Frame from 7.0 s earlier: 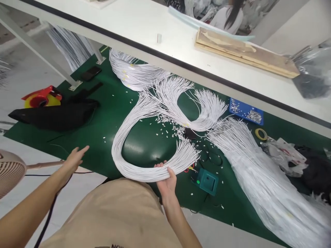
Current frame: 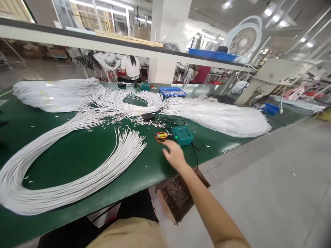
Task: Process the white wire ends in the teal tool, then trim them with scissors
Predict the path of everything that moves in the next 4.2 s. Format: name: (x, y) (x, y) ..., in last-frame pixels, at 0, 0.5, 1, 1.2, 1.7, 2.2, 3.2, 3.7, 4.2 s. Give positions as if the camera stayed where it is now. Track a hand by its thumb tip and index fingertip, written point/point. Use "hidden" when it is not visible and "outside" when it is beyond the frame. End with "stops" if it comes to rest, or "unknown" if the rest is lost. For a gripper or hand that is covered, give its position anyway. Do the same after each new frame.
large U-shaped bundle of white wires: (16, 193) (22, 201) (2, 200) outside outside outside outside stops
teal tool with green button: (183, 135) (180, 136) (202, 132) (198, 132) stops
red-handled scissors: (160, 137) (160, 137) (160, 137) (159, 136) (154, 136) (158, 133) (156, 138) (154, 139) (123, 149)
small bunch of white wires: hidden hidden hidden hidden hidden hidden (85, 162) (86, 166) (88, 169)
right hand: (165, 149)/(163, 142) (182, 143)/(179, 125) (188, 137)/(185, 127) (166, 137)/(161, 134) (152, 135)/(154, 134) (153, 132)/(157, 131) (156, 137)/(157, 136) (155, 139)/(155, 136) (117, 145)/(120, 145)

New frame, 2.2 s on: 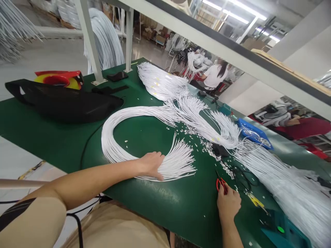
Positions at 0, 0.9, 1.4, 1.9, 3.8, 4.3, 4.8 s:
red-handled scissors: (220, 183) (215, 185) (213, 186) (182, 173) (184, 159) (186, 157) (197, 159)
small bunch of white wires: hidden (162, 172) (160, 175) (158, 177) (166, 168) (176, 164) (177, 180)
left hand: (164, 179)/(163, 161) (175, 177)/(175, 163) unknown
right hand: (223, 185)/(225, 184) (225, 194)/(225, 191) (224, 196)/(225, 193) (189, 175)/(190, 175) (186, 155)/(191, 155) (193, 157)/(192, 157) (203, 153)/(196, 155)

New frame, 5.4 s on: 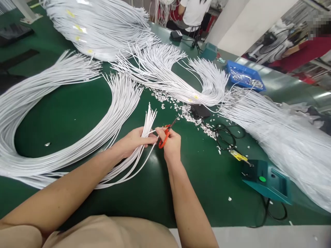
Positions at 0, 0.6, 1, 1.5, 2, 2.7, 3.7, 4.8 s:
red-handled scissors: (166, 134) (163, 137) (164, 140) (157, 142) (156, 141) (166, 136) stops
small bunch of white wires: (127, 164) (123, 162) stops
left hand: (159, 139)/(157, 136) (155, 138)/(150, 135) (149, 133)/(145, 129) (149, 131)/(145, 129) (151, 134)/(146, 129) (153, 136)/(147, 132) stops
right hand: (157, 128)/(158, 132) (154, 129)/(155, 138) (157, 133)/(157, 139) (154, 141)/(160, 147) (154, 140)/(160, 147) (154, 132)/(153, 133) (153, 133)/(151, 132) (156, 131)/(156, 137)

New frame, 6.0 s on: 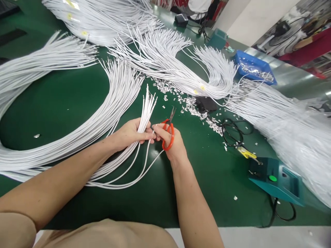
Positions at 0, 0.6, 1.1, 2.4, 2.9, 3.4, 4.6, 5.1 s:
red-handled scissors: (169, 131) (160, 136) (158, 137) (168, 131) (165, 132) (173, 131) (169, 131) (162, 135)
left hand: (157, 135)/(149, 130) (153, 129)/(147, 124) (152, 131)/(146, 125) (153, 133)/(148, 126) (154, 134)/(148, 127) (156, 134)/(157, 128) (154, 130)/(150, 125) (154, 129)/(148, 123)
right hand: (155, 125)/(155, 130) (156, 134)/(162, 140) (158, 134)/(161, 141) (154, 128)/(156, 131) (154, 126)/(154, 126) (166, 122)/(163, 124) (156, 125)/(155, 126) (158, 133)/(161, 136)

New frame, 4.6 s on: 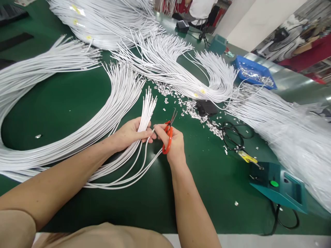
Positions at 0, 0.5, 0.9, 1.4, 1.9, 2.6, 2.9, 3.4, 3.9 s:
red-handled scissors: (169, 133) (162, 138) (159, 140) (158, 139) (169, 135) (167, 136) (165, 135) (170, 133) (166, 136)
right hand: (156, 127)/(155, 128) (158, 135)/(160, 139) (157, 137)/(160, 142) (157, 137)/(161, 143) (155, 131)/(153, 130) (156, 129)/(157, 135) (154, 129)/(155, 131) (160, 126)/(159, 126) (158, 132)/(159, 134)

